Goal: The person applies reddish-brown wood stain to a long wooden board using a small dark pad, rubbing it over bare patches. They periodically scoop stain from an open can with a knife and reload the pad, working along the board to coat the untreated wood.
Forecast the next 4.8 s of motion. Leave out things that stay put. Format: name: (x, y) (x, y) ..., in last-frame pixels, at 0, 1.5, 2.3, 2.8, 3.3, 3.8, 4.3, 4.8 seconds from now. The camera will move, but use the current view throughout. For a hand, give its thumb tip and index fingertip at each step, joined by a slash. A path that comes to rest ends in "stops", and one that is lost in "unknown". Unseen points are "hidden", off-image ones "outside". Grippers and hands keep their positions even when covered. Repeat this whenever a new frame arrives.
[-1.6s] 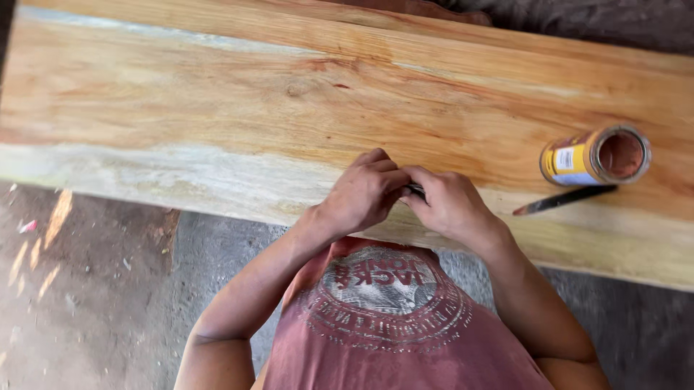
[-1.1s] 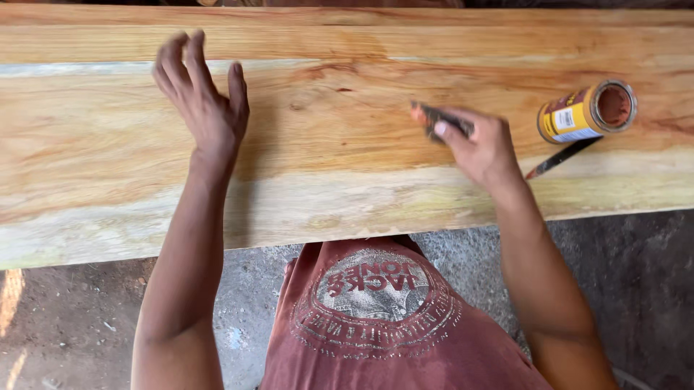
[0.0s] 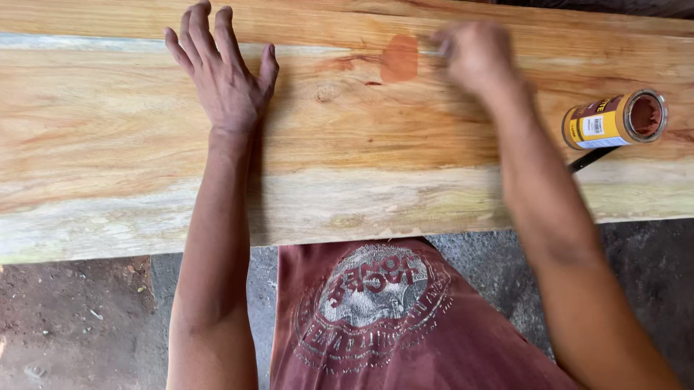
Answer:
small dark rectangular pad: (432, 48) (346, 36) (479, 27) (470, 39) (501, 42) (574, 34) (446, 78) (416, 215)
left hand: (266, 53)/(223, 10) (263, 39)/(219, 5) (256, 48)/(226, 15) (254, 56)/(224, 21) (254, 64)/(227, 27) (254, 62)/(226, 26) (262, 56)/(235, 17) unknown
right hand: (444, 71)/(433, 62) (357, 65)/(363, 56) (483, 42)/(471, 35) (476, 47)/(466, 40) (515, 53)/(507, 41) (567, 32)/(576, 30) (448, 89)/(451, 91) (440, 208)/(421, 198)

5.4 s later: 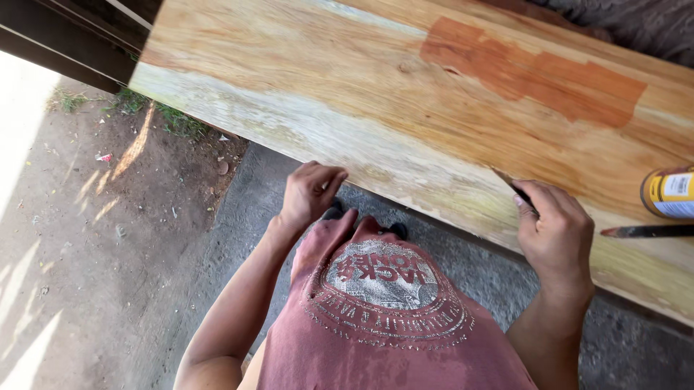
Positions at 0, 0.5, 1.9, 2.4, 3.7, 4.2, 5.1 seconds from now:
small dark rectangular pad: (513, 186) (441, 128) (380, 78) (408, 52) outside (340, 6) (320, 28)
left hand: (342, 177)/(339, 174) (265, 110)/(264, 93) (264, 95)/(259, 75) (266, 94)/(262, 76) (269, 95)/(264, 75) (220, 80)/(214, 65) (220, 82)/(213, 70)
right hand: (520, 197)/(520, 183) (441, 135)/(443, 116) (392, 73)/(389, 65) (404, 56)/(402, 50) (366, 16)/(368, 14) (344, 10)/(349, 8) (326, 19)/(330, 17)

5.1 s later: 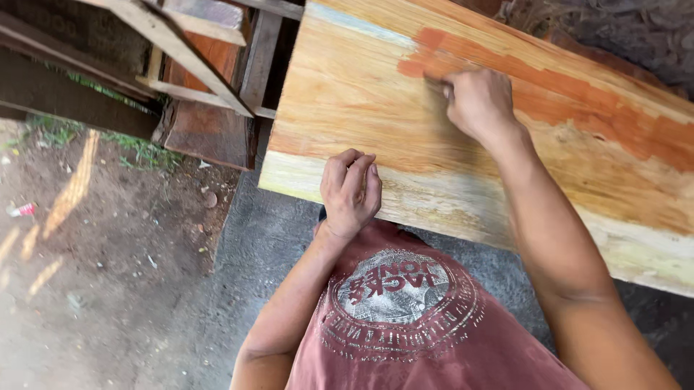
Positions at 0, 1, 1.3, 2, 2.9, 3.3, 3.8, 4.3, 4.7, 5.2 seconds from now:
small dark rectangular pad: (437, 81) (476, 31) (418, 39) (373, 72) (363, 28) (358, 6) (556, 105) (522, 221) (550, 237) (575, 225)
long wooden board: (488, 135) (488, 135) (488, 135) (488, 135) (488, 135) (488, 135) (488, 135) (488, 135) (488, 135) (549, 163)
left hand: (372, 166)/(371, 156) (372, 165)/(370, 155) (371, 165)/(371, 154) (366, 169)/(367, 158) (370, 168)/(370, 158) (365, 172)/(366, 163) (365, 177)/(369, 169) (362, 166)/(362, 157) (247, 134)/(221, 126) (257, 122)/(210, 135)
right hand: (451, 75)/(450, 71) (464, 47)/(456, 43) (416, 50)/(412, 47) (392, 65)/(384, 55) (316, 12)/(317, 21) (359, 22)/(354, 21) (544, 114)/(532, 109) (519, 221)/(520, 207) (564, 240)/(566, 227) (584, 233)/(585, 222)

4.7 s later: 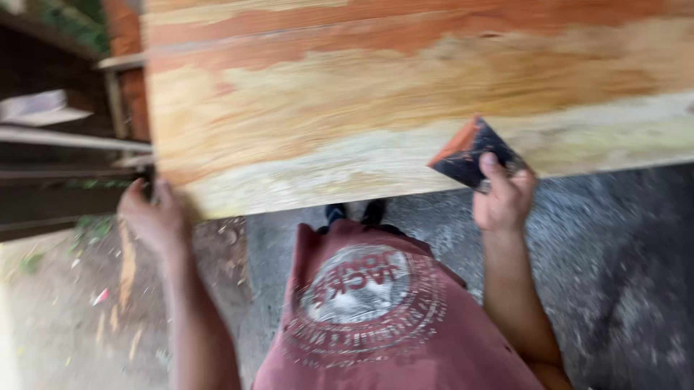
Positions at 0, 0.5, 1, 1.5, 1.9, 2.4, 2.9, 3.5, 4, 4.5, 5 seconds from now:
small dark rectangular pad: (475, 156) (497, 133) (532, 114) (336, 140) (322, 177) (293, 188) (253, 203) (232, 162) (255, 169) (278, 120) (304, 107)
long wooden board: (423, 87) (435, 85) (403, 81) (351, 114) stops
left hand: (168, 175)/(145, 177) (178, 161)/(152, 187) (199, 152)/(172, 170) (186, 134)/(155, 115) (203, 108)/(169, 84) (201, 107)/(177, 86) (202, 107)/(179, 84) (196, 106)/(179, 83) (196, 108)/(177, 84) stops
right hand: (488, 154)/(487, 139) (507, 138)/(509, 125) (544, 119)/(541, 113) (348, 149)/(338, 130) (328, 186)/(310, 172) (315, 176)/(298, 171) (266, 198)/(245, 184) (245, 174)/(230, 164) (264, 173)/(253, 164) (290, 130)/(278, 121) (314, 123)/(303, 114)

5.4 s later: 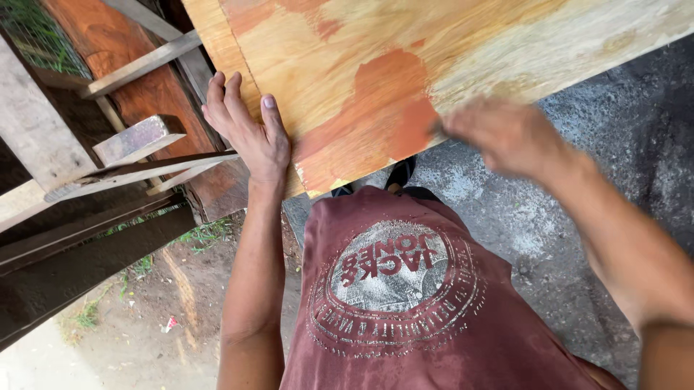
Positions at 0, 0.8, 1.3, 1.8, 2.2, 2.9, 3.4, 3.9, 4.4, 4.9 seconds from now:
small dark rectangular pad: (445, 128) (429, 92) (429, 64) (449, 104) (539, 16) (423, 156) (452, 123) (497, 92) outside outside
left hand: (268, 97)/(236, 76) (269, 102)/(240, 81) (262, 105)/(238, 84) (271, 112)/(243, 86) (274, 109)/(246, 83) (273, 105)/(244, 84) (271, 102)/(243, 82) (266, 100)/(238, 80) (268, 97)/(237, 77) (272, 99)/(242, 78)
right hand: (471, 127)/(444, 123) (446, 88)/(419, 83) (443, 64)/(423, 55) (472, 111)/(442, 97) (528, 36)/(521, 24) (442, 158)/(435, 143) (487, 106)/(454, 92) (529, 94)/(509, 80) (490, 25)/(484, 29) outside

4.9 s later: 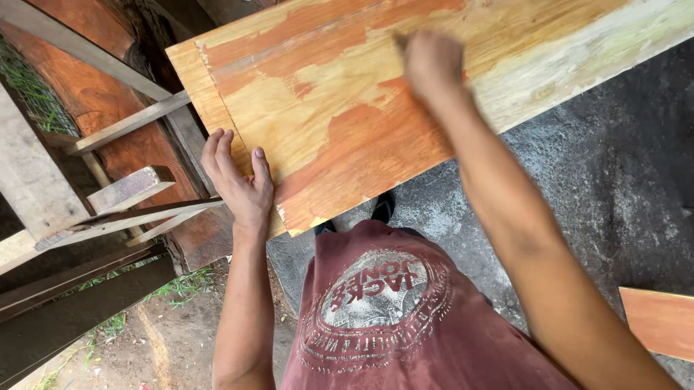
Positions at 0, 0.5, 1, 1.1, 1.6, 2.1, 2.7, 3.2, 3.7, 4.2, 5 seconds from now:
small dark rectangular pad: (403, 43) (489, 130) (539, 103) (555, 98) (532, 57) (584, 6) (600, 3) outside outside outside outside
thin metal knife: hidden hidden outside outside outside outside (678, 13) outside outside outside outside
left hand: (257, 149)/(230, 132) (225, 155)/(215, 143) (468, 114)/(458, 85) (527, 113)/(523, 79) (527, 72)/(521, 73) (581, 22)/(580, 31) (599, 17)/(601, 26) (625, 9)/(628, 10) outside outside outside
right hand: (403, 47)/(413, 59) (491, 135)/(492, 123) (550, 109)/(553, 99) (566, 103)/(567, 93) (643, 33)/(649, 18) (687, 2)/outside (684, 55)/(685, 14) outside outside outside outside

